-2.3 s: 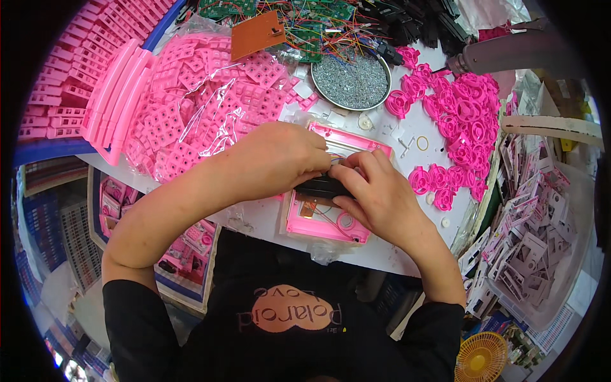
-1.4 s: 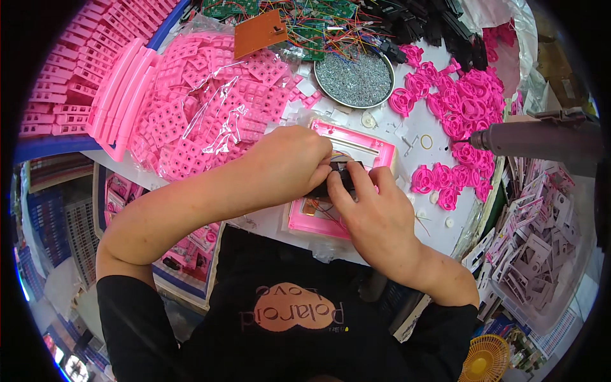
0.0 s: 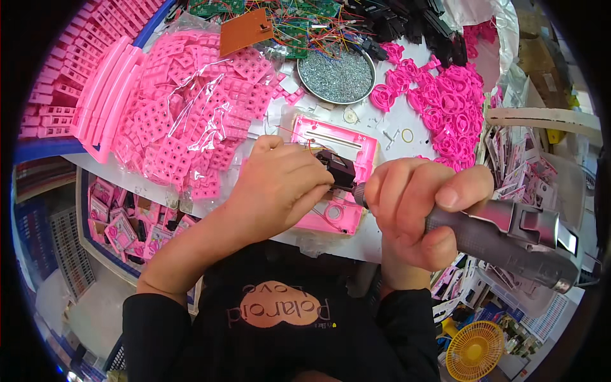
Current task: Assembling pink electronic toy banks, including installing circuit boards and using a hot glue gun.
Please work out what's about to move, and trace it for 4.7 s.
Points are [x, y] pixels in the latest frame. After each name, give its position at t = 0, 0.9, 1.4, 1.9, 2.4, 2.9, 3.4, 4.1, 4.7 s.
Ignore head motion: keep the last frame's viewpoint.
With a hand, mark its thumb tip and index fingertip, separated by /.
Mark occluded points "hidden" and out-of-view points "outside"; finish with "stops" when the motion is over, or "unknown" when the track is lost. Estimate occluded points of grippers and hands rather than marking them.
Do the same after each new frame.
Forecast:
black plastic roller mechanism: [334, 170] [329, 168] [322, 171] [316, 170] [314, 170] [311, 173] [326, 174] [316, 176] [330, 150]
gray electric screwdriver: [487, 229] [483, 217] [466, 209] [451, 211] [441, 222] [437, 227] [476, 200] [451, 216] [514, 86]
left hand: [321, 190]/[323, 183] [319, 182]/[324, 167] [306, 189]/[313, 155] [310, 191]/[312, 159] [312, 193]/[313, 162] [316, 194]/[313, 166] [315, 194]/[315, 165] [315, 196]/[312, 171] [311, 173]/[299, 128]
right hand: [426, 262]/[452, 198] [416, 234]/[440, 174] [378, 198]/[404, 155] [348, 201]/[370, 154] [330, 196]/[360, 164] [312, 191]/[335, 172] [394, 210]/[405, 152] [320, 192]/[337, 170] [351, 165]/[350, 139]

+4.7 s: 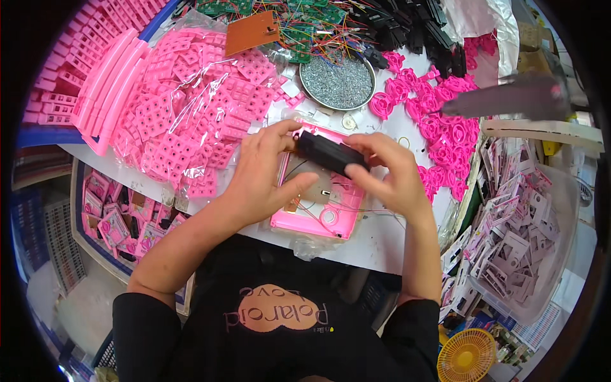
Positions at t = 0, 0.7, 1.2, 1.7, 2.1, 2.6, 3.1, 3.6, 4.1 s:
black plastic roller mechanism: [329, 154] [333, 147] [336, 144] [344, 149] [345, 147] [345, 147] [345, 147] [353, 152] [347, 149]
gray electric screwdriver: [511, 98] [511, 98] [511, 98] [511, 98] [510, 79] [511, 233] [504, 240] [466, 156] [478, 86]
left hand: [309, 176]/[299, 131] [305, 178]/[312, 136] [308, 174]/[321, 133] [317, 144]/[321, 120] [339, 80]/[328, 78] [345, 180]/[341, 175] [344, 190]/[345, 183] [333, 159]/[343, 150] [309, 158]/[337, 134]
right hand: [349, 170]/[348, 145] [353, 167]/[342, 131] [351, 165]/[353, 135] [413, 152]/[414, 134] [499, 73]/[495, 51] [458, 216]/[473, 171] [437, 226]/[459, 191] [392, 129]/[407, 122] [432, 128]/[432, 106]

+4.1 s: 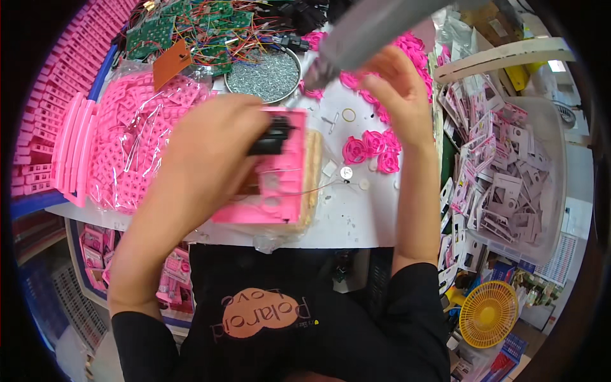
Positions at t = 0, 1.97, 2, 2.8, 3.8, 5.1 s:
pink toy bank panel: hidden [49, 150] [49, 150] [277, 186] [242, 165] [246, 167]
printed Hello Kitty faceplate card: hidden hidden hidden hidden [469, 157] [227, 180]
left hand: [242, 156]/[258, 125] [178, 167]/[165, 122] [131, 154]/[117, 127] [238, 201]/[214, 134] [216, 187]/[205, 138] [227, 192]/[174, 141]
right hand: [361, 89]/[355, 68] [339, 181]/[331, 165] [342, 181]/[335, 165] [322, 219]/[298, 181] [489, 182]/[498, 169] [254, 223]/[273, 177]

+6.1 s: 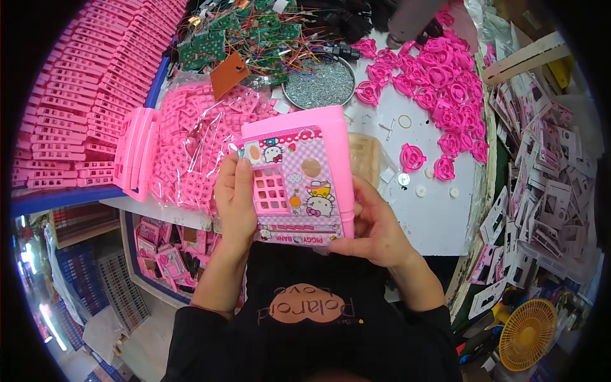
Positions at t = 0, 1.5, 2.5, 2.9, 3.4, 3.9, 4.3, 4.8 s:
pink toy bank panel: [298, 177] [315, 174] [333, 182] [333, 183] [331, 179] [334, 179] [329, 176] [329, 176]
printed Hello Kitty faceplate card: [291, 188] [305, 186] hidden hidden hidden hidden hidden hidden
small white plastic disc: [430, 173] [430, 173] [430, 173] [430, 173] [406, 190] [377, 209] [352, 226] [350, 214]
left hand: [241, 158]/[255, 154] [245, 143]/[269, 152] [295, 232]/[308, 218] [305, 231]/[309, 219] [319, 239]/[333, 204] [322, 231]/[335, 204] [346, 233]/[342, 234] [287, 186]/[286, 182]
right hand: [331, 246]/[332, 175] [349, 235]/[359, 195] [367, 192]/[360, 160] [366, 197]/[364, 162] [391, 176]/[393, 156] [436, 170]/[440, 169] [353, 220]/[353, 212] [348, 188]/[357, 185]

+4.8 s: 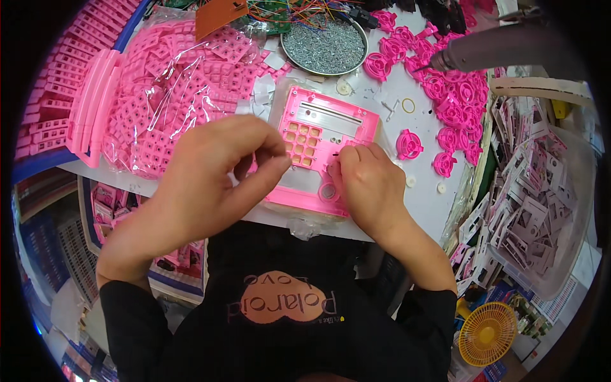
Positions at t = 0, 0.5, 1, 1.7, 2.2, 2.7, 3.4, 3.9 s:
gray electric screwdriver: [501, 48] [501, 48] [497, 43] [493, 237] [456, 198] [472, 174] outside outside
small white plastic disc: [337, 198] [337, 185] [337, 172] stops
pink keypad button grid: [245, 155] [245, 155] [245, 155] [245, 155] [245, 155] [245, 155] [281, 211] [299, 146]
left hand: [276, 161]/[276, 155] [306, 49]/[310, 46] [328, 56]/[318, 50] [333, 201]/[334, 191] [324, 191]/[327, 178] [312, 189]/[319, 176] [269, 210]/[269, 197] [222, 170]/[214, 140]
right hand: [336, 166]/[347, 165] [338, 162]/[350, 156] [518, 64]/outside [431, 252]/[447, 188] [364, 178]/[384, 154] [395, 179]/[405, 118] [297, 223]/[298, 201] [304, 141]/[309, 120]

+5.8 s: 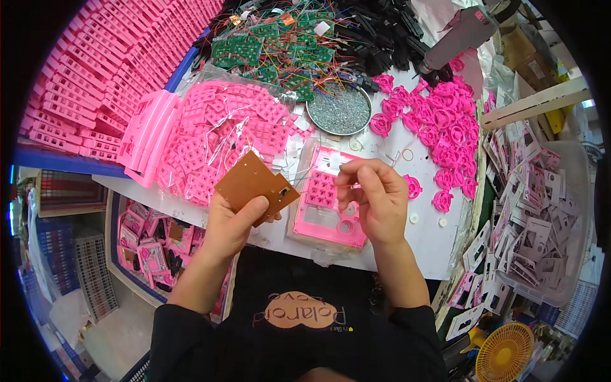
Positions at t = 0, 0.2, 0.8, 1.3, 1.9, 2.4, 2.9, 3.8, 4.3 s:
brown circuit board with wires: [255, 187] [257, 191] [261, 198] [278, 215] [322, 281] [320, 266] [330, 192] stops
left hand: [264, 200]/[268, 183] [265, 204]/[268, 186] [267, 212]/[271, 196] [283, 227]/[300, 204] [309, 291]/[315, 281] [314, 279]/[322, 264] [306, 253]/[308, 213] [307, 220]/[304, 185] [307, 230]/[316, 200]
right hand: [360, 171]/[340, 166] [355, 161]/[348, 147] [349, 168]/[344, 161] [318, 198]/[310, 196] [371, 314]/[369, 251] [332, 271]/[321, 256] [338, 179]/[336, 172] [331, 174]/[330, 163] [341, 180]/[351, 145]

